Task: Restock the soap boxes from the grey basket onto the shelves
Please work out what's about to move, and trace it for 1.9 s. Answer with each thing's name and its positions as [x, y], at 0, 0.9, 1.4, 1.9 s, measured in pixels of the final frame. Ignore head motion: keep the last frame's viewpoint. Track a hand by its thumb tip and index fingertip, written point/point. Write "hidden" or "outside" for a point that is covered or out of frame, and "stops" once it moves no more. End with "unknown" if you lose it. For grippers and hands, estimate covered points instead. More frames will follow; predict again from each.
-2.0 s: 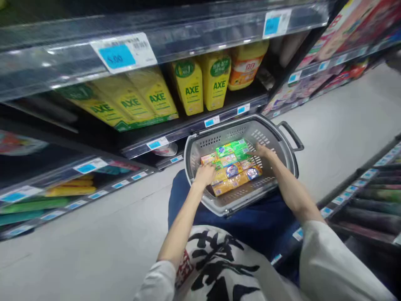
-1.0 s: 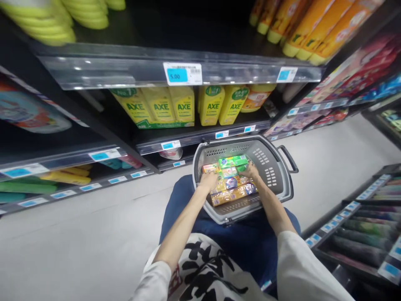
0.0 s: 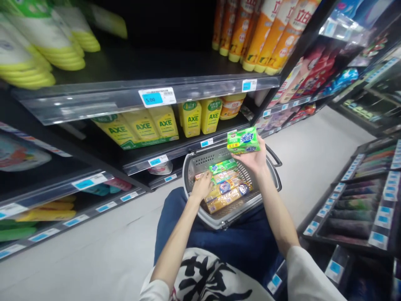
green soap pack: [242, 140] [200, 173] [209, 169] [207, 163]
left hand: [211, 181]/[212, 173] [198, 169]/[189, 161] [214, 178]/[195, 158] [211, 172]/[194, 159]
right hand: [255, 135]/[239, 135] [212, 174]/[209, 165] [210, 183]/[205, 160] [216, 162]/[215, 151]

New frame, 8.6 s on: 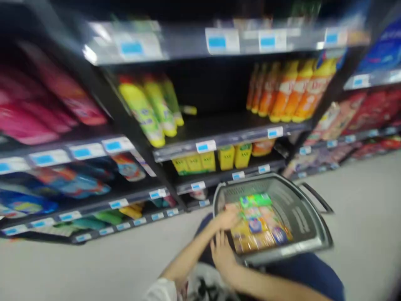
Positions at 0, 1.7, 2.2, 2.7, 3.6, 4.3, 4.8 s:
yellow OMO soap pack: [275, 236] [278, 234] [278, 228] [259, 193] [259, 194] [280, 181] [264, 193]
left hand: [242, 219]/[252, 216] [281, 246]/[283, 226] [286, 235]/[281, 223] [258, 194]/[260, 191] [262, 203]/[255, 184] [257, 193]/[251, 179] [261, 208]/[259, 182]
right hand: [209, 241]/[205, 231] [297, 224]/[296, 215] [290, 220]/[288, 212] [273, 217]/[278, 188] [254, 197]/[267, 185] [286, 181]/[283, 178] [261, 201]/[270, 186]

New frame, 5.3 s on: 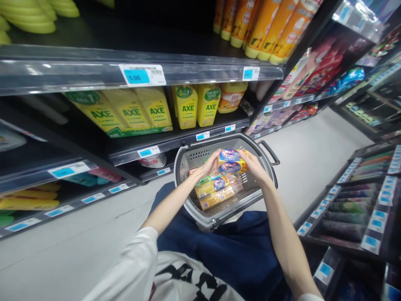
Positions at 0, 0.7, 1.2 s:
yellow OMO soap pack: [232, 161] [240, 150] [233, 160]
right hand: [239, 150]/[234, 153] [248, 146]/[236, 155] [249, 147]/[240, 153]

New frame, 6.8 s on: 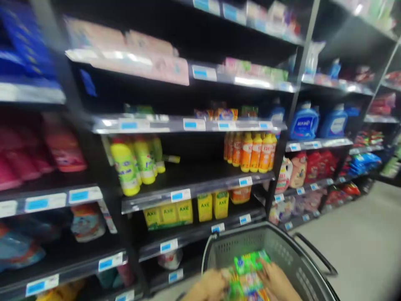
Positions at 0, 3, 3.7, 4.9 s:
green soap pack: hidden hidden [232, 250] [223, 255]
left hand: [231, 295]/[239, 297] [217, 263]/[220, 262] [228, 278]/[218, 241] [221, 274]/[216, 247]
right hand: [262, 272]/[250, 266] [215, 277]/[217, 261] [237, 242]/[239, 246] [220, 268]/[227, 238]

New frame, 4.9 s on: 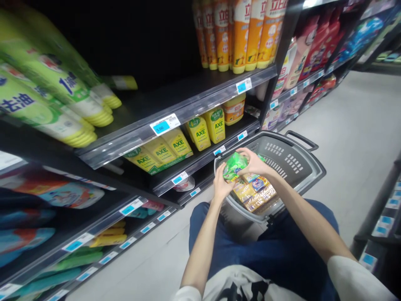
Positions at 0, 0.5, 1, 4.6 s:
green soap pack: [235, 166] [225, 168] [222, 172] outside
left hand: [236, 178]/[226, 163] [232, 177]/[221, 171] [226, 180]/[214, 165] outside
right hand: [237, 174]/[235, 152] [226, 183]/[224, 154] [229, 180]/[224, 164] unknown

